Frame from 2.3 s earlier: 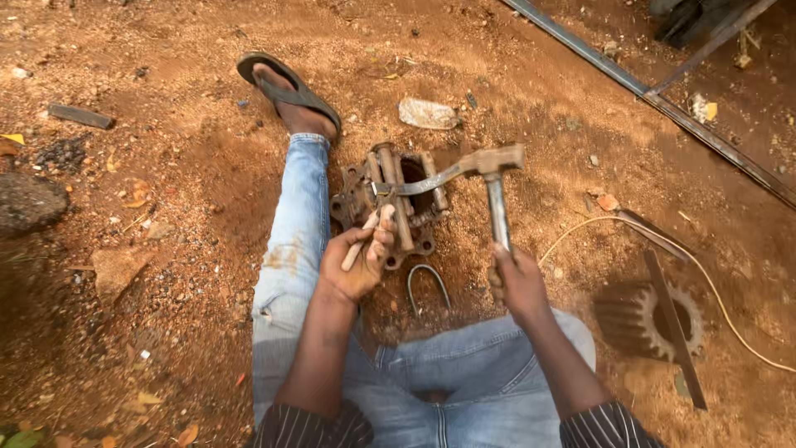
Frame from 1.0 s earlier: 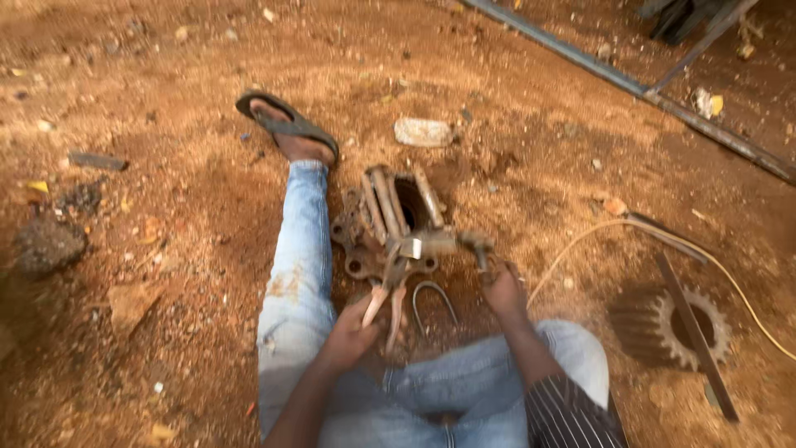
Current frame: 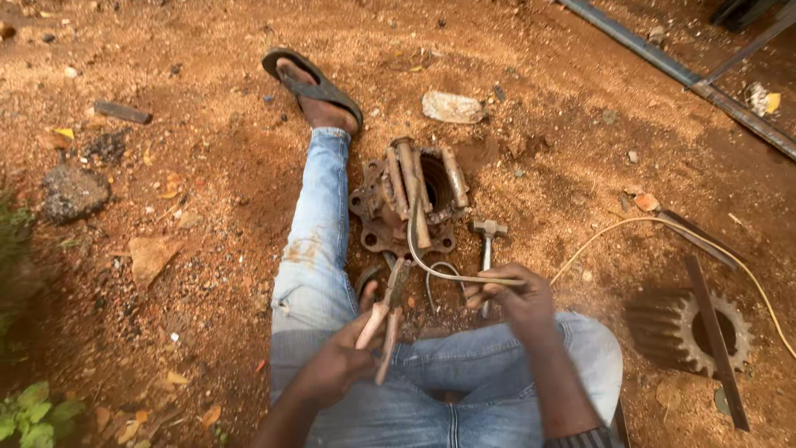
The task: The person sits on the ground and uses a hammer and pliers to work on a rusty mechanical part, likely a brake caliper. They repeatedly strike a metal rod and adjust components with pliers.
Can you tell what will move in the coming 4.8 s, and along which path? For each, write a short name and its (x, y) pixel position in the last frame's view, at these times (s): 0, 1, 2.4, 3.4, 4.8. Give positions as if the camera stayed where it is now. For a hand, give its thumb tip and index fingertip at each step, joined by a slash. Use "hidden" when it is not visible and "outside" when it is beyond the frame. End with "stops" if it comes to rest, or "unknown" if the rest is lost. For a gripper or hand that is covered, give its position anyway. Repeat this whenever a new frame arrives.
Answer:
metal-handled hammer: (488, 253) (488, 253) (487, 252) (485, 207) (600, 222)
pink-handled pliers: (388, 311) (405, 301) (413, 219) stops
curved flat metal strip: (438, 274) (443, 245) (444, 180) (434, 190) (441, 187)
left hand: (371, 365)/(390, 312) (386, 350)/(417, 295) (411, 232)/(446, 215) (413, 218)/(440, 209) (409, 231)/(434, 215)
right hand: (490, 279)/(482, 278) (502, 242)/(493, 241) (476, 282)/(484, 282) (493, 246)/(488, 262) (569, 262)/(562, 276)

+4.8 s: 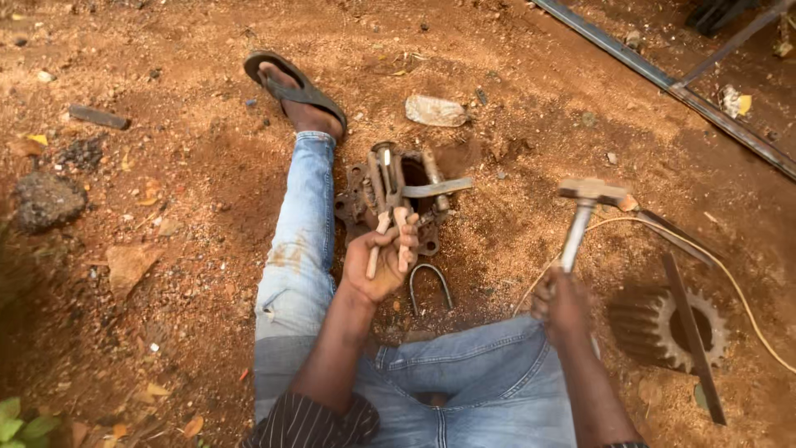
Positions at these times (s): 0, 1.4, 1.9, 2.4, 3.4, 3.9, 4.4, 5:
metal-handled hammer: (581, 221) hidden (503, 233) stops
pink-handled pliers: (393, 221) (208, 290) (209, 305) stops
curved flat metal strip: (420, 190) (426, 189) (412, 205) (447, 267) (435, 268) (432, 265) (445, 265) (408, 197)
left hand: (389, 235)/(414, 218) (222, 315)/(205, 295) (411, 241)/(413, 218) (428, 288)/(428, 271) (410, 287)/(408, 278) (408, 278)/(412, 272) (425, 287)/(427, 277) (394, 178)/(390, 157)
right hand: (551, 262)/(544, 276) (469, 190)/(470, 183) (443, 199)/(443, 196) (486, 284)/(483, 280) (461, 279)/(462, 273) (463, 274)/(457, 269) (478, 265)/(475, 260) (508, 199)/(509, 187)

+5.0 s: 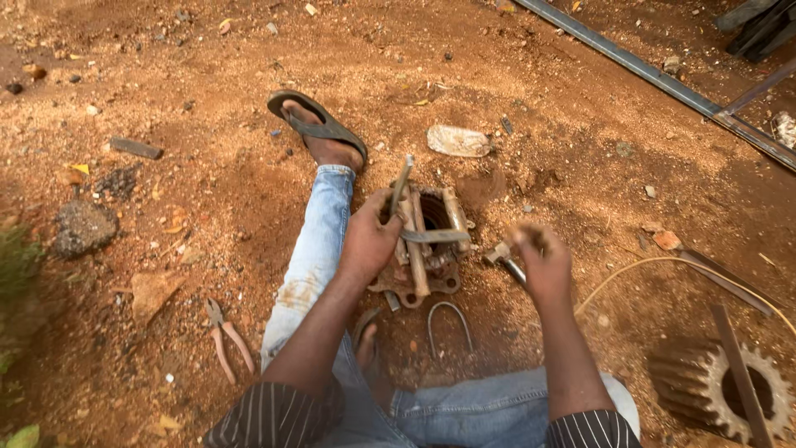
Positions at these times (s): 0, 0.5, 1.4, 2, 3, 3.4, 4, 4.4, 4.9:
metal-handled hammer: (510, 265) (508, 262) (465, 238) (498, 224) (646, 275) (552, 215) (551, 256) (495, 297) (493, 280)
curved flat metal strip: (417, 235) (432, 218) (424, 224) (432, 218) (436, 220) (432, 219) (436, 212) (435, 247) (449, 220)
left hand: (402, 216)/(400, 195) (410, 223)/(402, 205) (409, 217)/(394, 198) (416, 219)/(397, 205) (413, 201)/(402, 192) (412, 216)/(397, 202) (408, 192)/(394, 192) (405, 221)/(407, 231) (436, 249)/(439, 210)
right hand: (522, 237)/(523, 224) (511, 281)/(529, 279) (466, 260)/(457, 265) (498, 268)/(486, 278) (513, 275)/(503, 264) (538, 271)/(522, 276) (526, 293)/(522, 309) (495, 292)/(505, 274) (437, 237)/(432, 225)

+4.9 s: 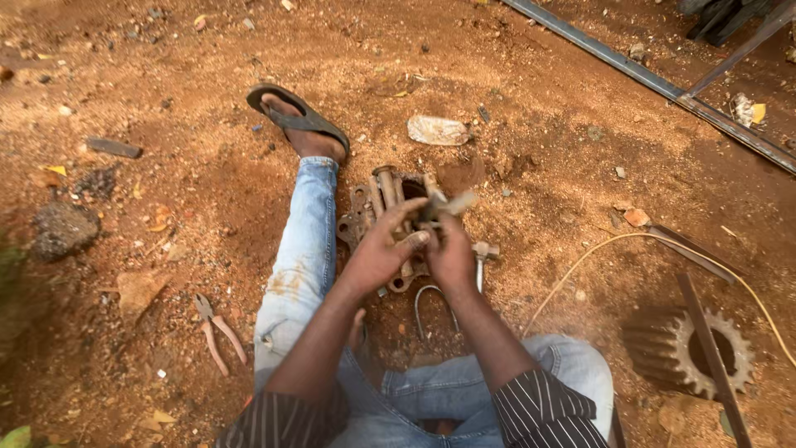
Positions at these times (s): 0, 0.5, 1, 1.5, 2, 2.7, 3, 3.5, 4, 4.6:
metal-handled hammer: (480, 268) (481, 278) (510, 254) (480, 210) (459, 226) (510, 202) (442, 227) (641, 251) (515, 203) (492, 238)
curved flat metal strip: (435, 212) (420, 209) (420, 205) (421, 205) (414, 209) (418, 210) (419, 208) (420, 211) (416, 212) (409, 202)
left hand: (424, 240)/(426, 203) (399, 212)/(386, 185) (392, 211)/(380, 176) (394, 211)/(380, 177) (384, 215)/(378, 183) (395, 221)/(377, 179) (393, 225)/(378, 177) (391, 209)/(379, 174) (394, 208)/(384, 200) (392, 209)/(378, 190)
right hand: (425, 230)/(420, 218) (476, 299)/(486, 292) (492, 278)/(488, 284) (482, 244)/(470, 261) (462, 254)/(455, 268) (503, 250)/(493, 260) (441, 257)/(442, 261) (538, 266)/(516, 266) (499, 252)/(489, 265) (485, 276)/(480, 289)

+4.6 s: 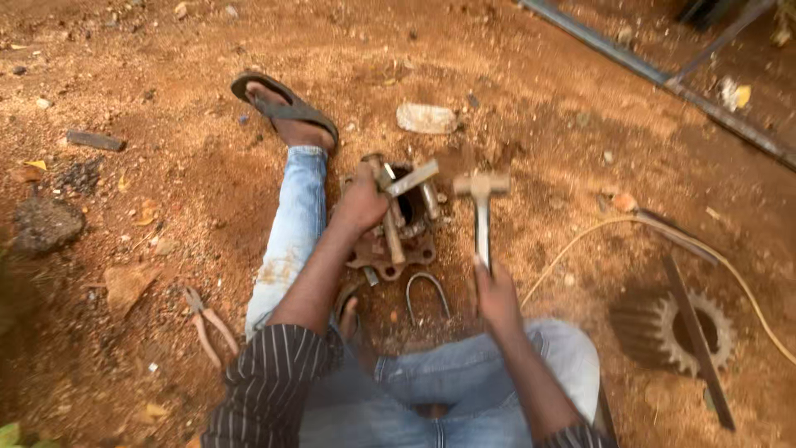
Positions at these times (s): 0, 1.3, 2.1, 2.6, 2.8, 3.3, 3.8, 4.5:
metal-handled hammer: (483, 219) (516, 222) (473, 221) (486, 259) (476, 269) (467, 307) (467, 307) (478, 255)
curved flat metal strip: (400, 187) (409, 203) (409, 213) (396, 237) (399, 247) (410, 252) (404, 214) (404, 194)
left hand: (384, 194)/(369, 175) (384, 193)/(386, 182) (373, 198)/(380, 165) (372, 210)/(366, 187) (372, 228)/(370, 209) (383, 226)/(389, 218) (390, 229)/(385, 198) (391, 204)/(392, 183)
right hand: (476, 257)/(472, 270) (469, 262)/(469, 246) (466, 273)/(468, 262) (500, 283)/(502, 274) (484, 283)/(480, 277) (444, 234)/(439, 227) (412, 235)/(402, 217) (475, 276)/(475, 283)

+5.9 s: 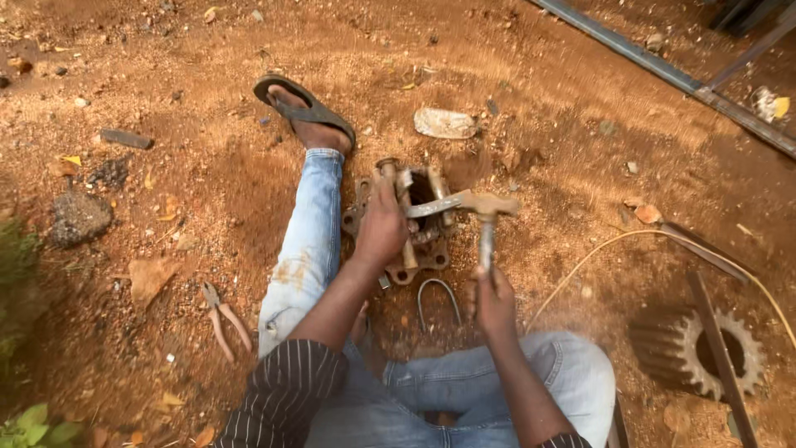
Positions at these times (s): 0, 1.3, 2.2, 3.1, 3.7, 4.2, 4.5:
metal-handled hammer: (486, 234) (489, 266) (462, 192) (503, 183) (686, 235) (718, 191) (615, 98)
curved flat metal strip: (420, 210) (412, 200) (423, 193) (401, 194) (390, 199) (392, 195) (380, 194)
left hand: (401, 204)/(386, 180) (393, 203)/(389, 179) (401, 199)/(408, 198) (381, 201)/(386, 193) (369, 209)/(362, 186) (369, 209)/(364, 191) (362, 213)/(353, 188)
right hand: (481, 275)/(472, 282) (490, 302)/(490, 299) (482, 246)/(487, 250) (509, 239)/(510, 260) (661, 246)/(608, 261) (560, 161)/(542, 182) (609, 147)/(578, 203)

